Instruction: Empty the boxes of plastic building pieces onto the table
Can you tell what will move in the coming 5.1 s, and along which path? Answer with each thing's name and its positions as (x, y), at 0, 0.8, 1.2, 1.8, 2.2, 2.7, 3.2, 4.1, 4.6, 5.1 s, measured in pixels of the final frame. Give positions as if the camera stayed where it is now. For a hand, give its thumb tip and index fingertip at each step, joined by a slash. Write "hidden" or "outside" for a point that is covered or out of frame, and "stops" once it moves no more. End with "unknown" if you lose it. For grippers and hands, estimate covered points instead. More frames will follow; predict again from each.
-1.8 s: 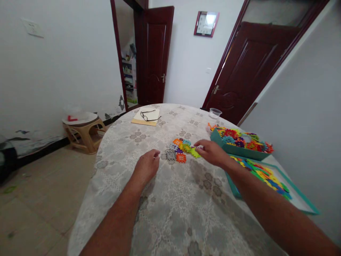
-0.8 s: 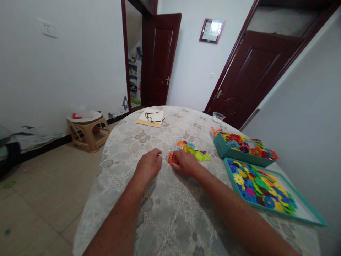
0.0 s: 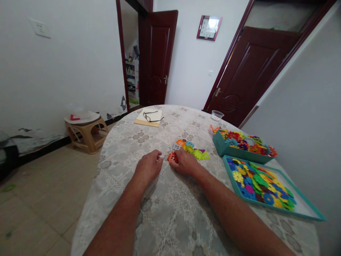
red-orange square piece: (172, 158) (179, 172) (179, 172) (181, 169) (183, 172) (185, 173) (185, 174) (185, 175) (184, 176) (186, 180)
lime square piece: (198, 154) (198, 154) (198, 154) (198, 152) (197, 155) (207, 160) (190, 170) (185, 171) (185, 172) (185, 175)
yellow square piece: hidden hidden hidden hidden hidden (188, 148) (188, 148) (188, 148) (188, 153) (186, 170)
lime triangle piece: (206, 156) (206, 156) (206, 156) (206, 162) (206, 167) (206, 173) stops
left hand: (161, 158)/(161, 155) (174, 174)/(176, 173) (175, 174)/(176, 174) (177, 172)/(178, 173) (180, 174)/(180, 175) (180, 176)/(182, 178) (181, 177)/(184, 174) (179, 176)/(180, 175) (179, 176)/(179, 175) (181, 178)/(186, 170)
right hand: (171, 161)/(175, 157) (178, 179)/(177, 170) (181, 175)/(180, 168) (198, 155)/(196, 148) (198, 159)/(198, 153) (207, 162)/(204, 161) (194, 171)/(189, 164) (192, 155)/(190, 147) (193, 155)/(189, 151) (190, 173)/(185, 165)

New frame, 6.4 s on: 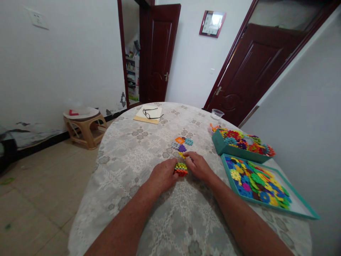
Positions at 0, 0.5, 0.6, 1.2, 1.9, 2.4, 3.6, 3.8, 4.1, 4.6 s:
red-orange square piece: (181, 173) (177, 168) (179, 169) (238, 139) hidden hidden hidden hidden hidden hidden
yellow square piece: (183, 156) (181, 162) (180, 163) hidden hidden hidden hidden hidden hidden hidden
light blue square piece: (189, 142) (189, 142) (189, 142) (189, 142) (189, 142) (189, 142) (178, 138) (178, 139) (176, 140) (170, 147)
orange square piece: (180, 141) (180, 141) (180, 141) (180, 141) (180, 141) (180, 141) hidden hidden hidden (169, 150)
left hand: (177, 173)/(177, 170) (173, 170)/(175, 157) (173, 170)/(178, 157) (175, 166)/(175, 160) (175, 168)/(175, 163) (175, 170)/(178, 165) (177, 170)/(179, 165) (177, 171)/(179, 165) (177, 170)/(179, 164) (169, 168)/(169, 161)
right hand: (187, 159)/(183, 158) (183, 170)/(177, 162) (181, 174)/(175, 162) (242, 139)/(244, 131) (255, 140)/(256, 134) (237, 138)/(233, 135) (179, 141)/(180, 139) (178, 142)/(180, 140) (177, 143)/(178, 141) (172, 152)/(170, 148)

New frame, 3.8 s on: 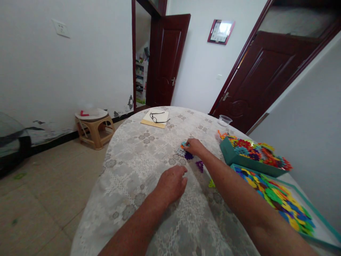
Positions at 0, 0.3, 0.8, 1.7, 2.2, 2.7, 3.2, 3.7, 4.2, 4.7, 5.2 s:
light blue square piece: (184, 145) (183, 146) (176, 153) (175, 157) (174, 167) (174, 163) (176, 166) (176, 167) (176, 168) (191, 177) hidden
orange square piece: hidden hidden (175, 156) (174, 161) (177, 164) (180, 166) (184, 170) (182, 167) hidden hidden hidden
gray square piece: (181, 152) (181, 152) (181, 152) (167, 162) (170, 164) hidden hidden hidden hidden hidden hidden
purple square piece: (189, 156) (189, 156) (189, 156) (189, 156) (189, 156) (189, 156) (189, 156) (188, 162) (179, 168) (189, 177) (267, 140)
left hand: (185, 179)/(187, 173) (184, 179)/(186, 172) (176, 176)/(176, 168) (163, 169)/(164, 158) (179, 168)/(180, 164) (176, 165)/(176, 157) (181, 169)/(180, 160) (178, 169)/(178, 160) (184, 169)/(183, 162) (191, 184)/(192, 162) (194, 177)/(189, 165)
right hand: (185, 148)/(187, 146) (184, 149)/(184, 147) (179, 158)/(176, 154) (178, 165)/(176, 160) (180, 179)/(175, 170) (217, 184)/(213, 177) (214, 180)/(211, 174) (194, 167)/(188, 160) (186, 176)/(181, 164) (191, 184)/(189, 174) (266, 143)/(271, 140)

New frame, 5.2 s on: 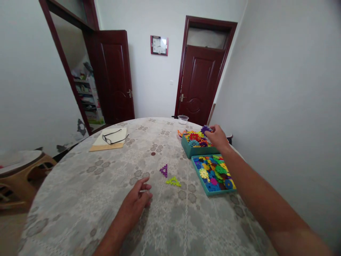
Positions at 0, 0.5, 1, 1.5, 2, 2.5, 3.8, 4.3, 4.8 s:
purple square piece: (206, 130) (202, 136) (202, 136) (202, 136) (202, 136) (202, 136) hidden hidden hidden
purple triangle piece: (164, 171) (164, 171) (164, 171) (160, 175) (159, 177) (159, 178) (162, 160) hidden hidden
lime triangle piece: (174, 182) (174, 182) (174, 182) (174, 182) (172, 185) (169, 182) (166, 157) hidden hidden
left hand: (152, 192)/(149, 180) (151, 193)/(150, 181) (151, 194)/(152, 184) (153, 194)/(155, 187) (153, 194)/(156, 189) (152, 194)/(156, 190) (151, 195)/(154, 192) stops
right hand: (205, 133)/(208, 129) (207, 135)/(208, 132) (184, 153)/(180, 151) (171, 175)/(166, 174) (176, 187)/(175, 183) (172, 184)/(169, 181) (168, 163)/(169, 160) (184, 128)/(185, 125) (165, 222)/(163, 224)

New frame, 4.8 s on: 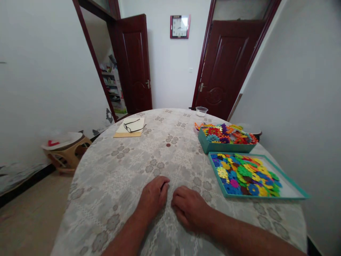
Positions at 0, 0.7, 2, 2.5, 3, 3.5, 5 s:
shallow teal tray of snowflake pieces: (255, 175) (255, 175) (255, 175) (255, 175) (250, 175) (248, 174) (250, 186)
small brown disc: (168, 145) (168, 145) (169, 145) (202, 167) hidden hidden hidden
left hand: (167, 185)/(170, 183) (170, 185)/(171, 174) (170, 148)/(170, 148) (203, 167)/(202, 169) (225, 161)/(225, 156) (221, 178)/(216, 178) (223, 195)/(222, 201)
right hand: (178, 213)/(176, 214) (177, 212)/(173, 207) (168, 213)/(169, 205) (175, 215)/(176, 209) (177, 215)/(173, 207) (258, 202)/(246, 191) (296, 194)/(298, 198)

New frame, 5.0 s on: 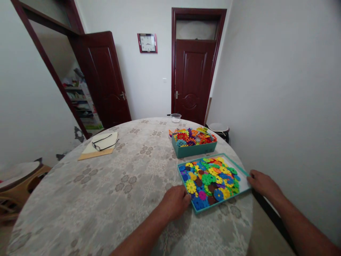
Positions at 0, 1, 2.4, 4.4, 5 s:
deep teal box of building pieces: (194, 142) (194, 142) (124, 201) (123, 211) (135, 180)
left hand: (189, 196)/(189, 202) (182, 144)/(179, 145) (70, 231)/(91, 207) (58, 205)/(83, 194) (84, 172)/(102, 171)
right hand: (249, 178)/(251, 181) (214, 144)/(214, 144) (166, 207)/(167, 194) (164, 179)/(158, 173) unknown

